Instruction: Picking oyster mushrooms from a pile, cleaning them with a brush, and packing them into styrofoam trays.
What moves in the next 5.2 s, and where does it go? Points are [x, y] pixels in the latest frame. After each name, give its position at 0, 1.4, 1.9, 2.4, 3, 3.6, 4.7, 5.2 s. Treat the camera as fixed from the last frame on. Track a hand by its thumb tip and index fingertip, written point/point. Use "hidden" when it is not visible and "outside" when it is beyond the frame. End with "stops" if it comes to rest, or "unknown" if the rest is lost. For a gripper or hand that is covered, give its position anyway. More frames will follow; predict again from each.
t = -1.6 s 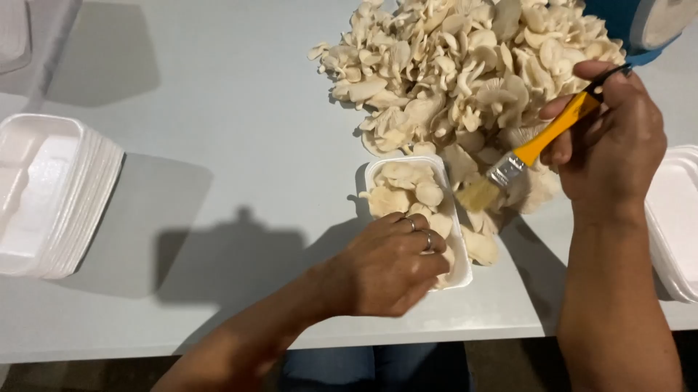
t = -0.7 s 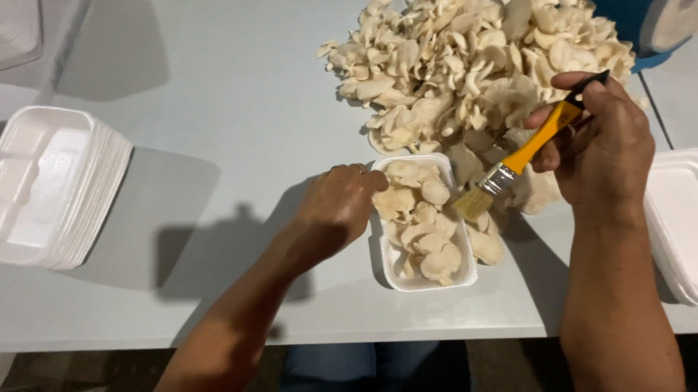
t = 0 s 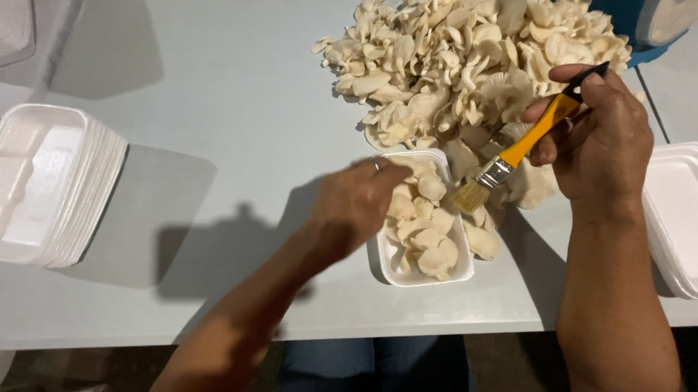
yellow-handled brush: [525, 146] [504, 140] [523, 170] [514, 170] [520, 149] [505, 148] [518, 137] [495, 111]
small round oyster mushroom: hidden hidden hidden hidden hidden hidden [406, 171] [391, 158]
left hand: [384, 185]/[410, 164] [441, 210]/[441, 166] [447, 274]/[459, 183] [454, 275]/[462, 171] [373, 138]/[376, 130] [455, 86]/[458, 51] [390, 177]/[406, 155] [375, 169]/[389, 141]
right hand: [588, 85]/[555, 79] [566, 84]/[543, 80] [558, 101]/[524, 100] [548, 103]/[514, 102] [581, 85]/[546, 82] [558, 86]/[528, 88] [576, 87]/[571, 84] [559, 92]/[559, 81]

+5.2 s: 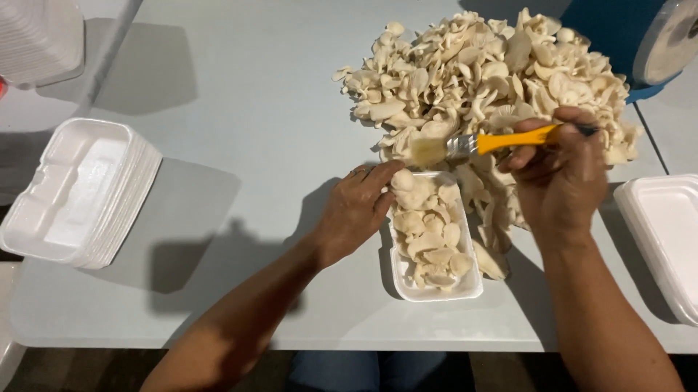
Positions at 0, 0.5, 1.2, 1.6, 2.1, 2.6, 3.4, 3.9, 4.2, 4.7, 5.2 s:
yellow-handled brush: [501, 142] [476, 155] [528, 136] [523, 150] [511, 150] [537, 142] [550, 140] [550, 144] [526, 155] [525, 226] [518, 196]
white styrofoam tray of mushrooms: [433, 235] [433, 235] [433, 235] [433, 235] [433, 235] [433, 235] [434, 232] [414, 237] [394, 234] [391, 233] [401, 233]
small round oyster mushroom: [402, 181] [394, 176] [397, 170] [407, 177] [407, 179] [413, 197] hidden hidden hidden hidden hidden
left hand: [387, 190]/[401, 165] [386, 189]/[392, 156] [386, 180]/[392, 152] [394, 185]/[401, 157] [390, 182]/[405, 164] [417, 210]/[412, 179] [383, 185]/[389, 163] [368, 191]/[379, 174] [352, 188]/[363, 174] [347, 187]/[359, 173] [355, 189]/[368, 178]
right hand: [559, 126]/[559, 117] [530, 136]/[518, 128] [588, 123]/[583, 113] [593, 116]/[569, 114] [573, 124]/[556, 117] [605, 112]/[583, 107] [618, 109]/[601, 107] [613, 112]/[600, 109] [582, 120]/[563, 116] [525, 186]/[504, 186] [531, 150]/[515, 149]

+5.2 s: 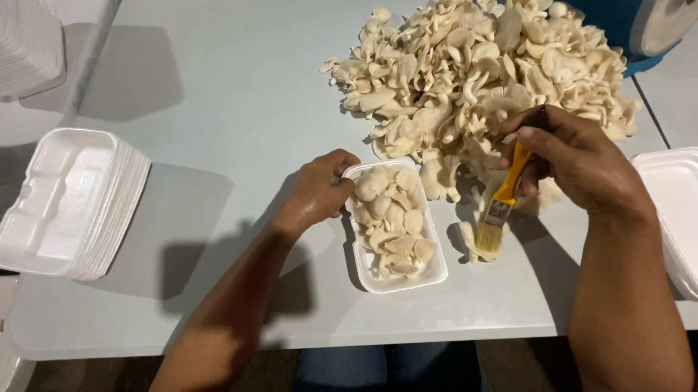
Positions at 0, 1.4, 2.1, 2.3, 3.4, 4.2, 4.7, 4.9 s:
yellow-handled brush: [510, 181] [561, 159] [534, 166] [533, 167] [525, 171] [530, 180] stops
round-capped oyster mushroom: hidden [434, 123] [370, 260] [370, 261] [387, 264] stops
left hand: [345, 183]/[359, 171] [404, 129]/[431, 117] [368, 260]/[368, 261] [370, 254]/[361, 238] [342, 115]/[345, 116] [349, 57]/[368, 38] [365, 63]/[390, 45] [383, 60]/[380, 78]
right hand: [522, 133]/[505, 133] [602, 101]/[581, 99] [564, 107]/[546, 108] [559, 111]/[541, 111] [554, 111]/[532, 107] [550, 118]/[527, 116] stops

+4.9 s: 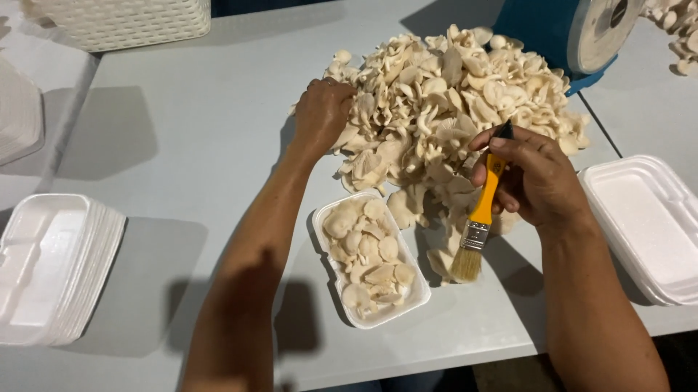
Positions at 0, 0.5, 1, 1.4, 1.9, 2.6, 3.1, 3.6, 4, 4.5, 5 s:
yellow-handled brush: [486, 200] [478, 202] [482, 198] [483, 197] [513, 180] [524, 161] [522, 165] [508, 168] [492, 178] [440, 193] [450, 183]
cream oyster mushroom: [351, 103] [365, 213] [406, 269] [402, 274] [406, 294] stops
oval cream oyster mushroom: hidden hidden hidden hidden hidden hidden hidden [386, 225] [390, 239] [395, 255] [399, 255]
left hand: [344, 100]/[342, 117] [359, 214]/[365, 213] [397, 281]/[409, 282] [425, 305]/[416, 293] [316, 210]/[326, 198] [433, 173]/[431, 134] [437, 172]/[439, 173] [376, 219]/[385, 215] [388, 244]/[395, 248] [381, 254]/[386, 262] [378, 249]/[385, 258]
right hand: [493, 144]/[474, 146] [488, 143]/[468, 147] [493, 141]/[473, 145] [492, 140]/[473, 145] [537, 121]/[511, 122] [555, 108]/[537, 112] [553, 108]/[535, 115] [532, 113]/[516, 121] [514, 122]/[496, 129] [460, 143]/[442, 143] [478, 137]/[463, 138]

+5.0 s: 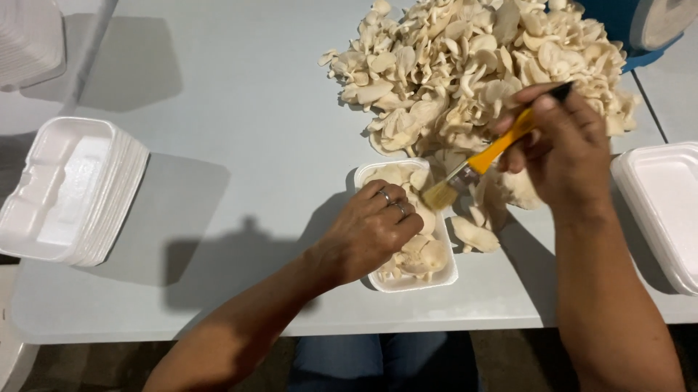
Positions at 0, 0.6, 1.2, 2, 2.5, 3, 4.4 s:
yellow-handled brush: [493, 150] [484, 160] [484, 158] [548, 147] [554, 138] [548, 143] [494, 147]
small pale oyster mushroom: hidden hidden hidden hidden hidden [380, 96] [394, 202]
right hand: [533, 102]/[516, 102] [522, 108]/[501, 105] [523, 105]/[505, 105] [608, 92]/[579, 93] [611, 89]/[585, 88] [613, 83]/[586, 86] [562, 99]/[531, 90]

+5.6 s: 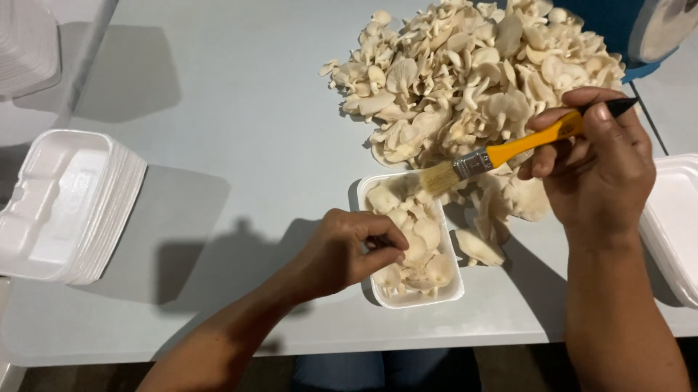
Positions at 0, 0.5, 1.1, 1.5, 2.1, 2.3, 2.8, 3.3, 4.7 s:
yellow-handled brush: [517, 147] [517, 152] [508, 192] [464, 206] [458, 229] [459, 214] [454, 211] [508, 188] [530, 177]
small pale oyster mushroom: [412, 248] [401, 247] [397, 246] hidden hidden hidden hidden hidden hidden
left hand: [406, 256]/[404, 251] [392, 253]/[391, 258] [384, 264]/[384, 257] [394, 269]/[388, 252] [410, 273]/[403, 257] [407, 259]/[402, 256] [376, 202]/[375, 197] [361, 173]/[357, 162] [454, 110]/[443, 71]
right hand: [592, 108]/[567, 101] [589, 106]/[561, 101] [545, 129]/[520, 132] [486, 154]/[469, 154] [478, 180]/[455, 178] [477, 167]/[459, 162] [471, 159]/[460, 161] [549, 125]/[524, 120] [572, 118]/[546, 120]

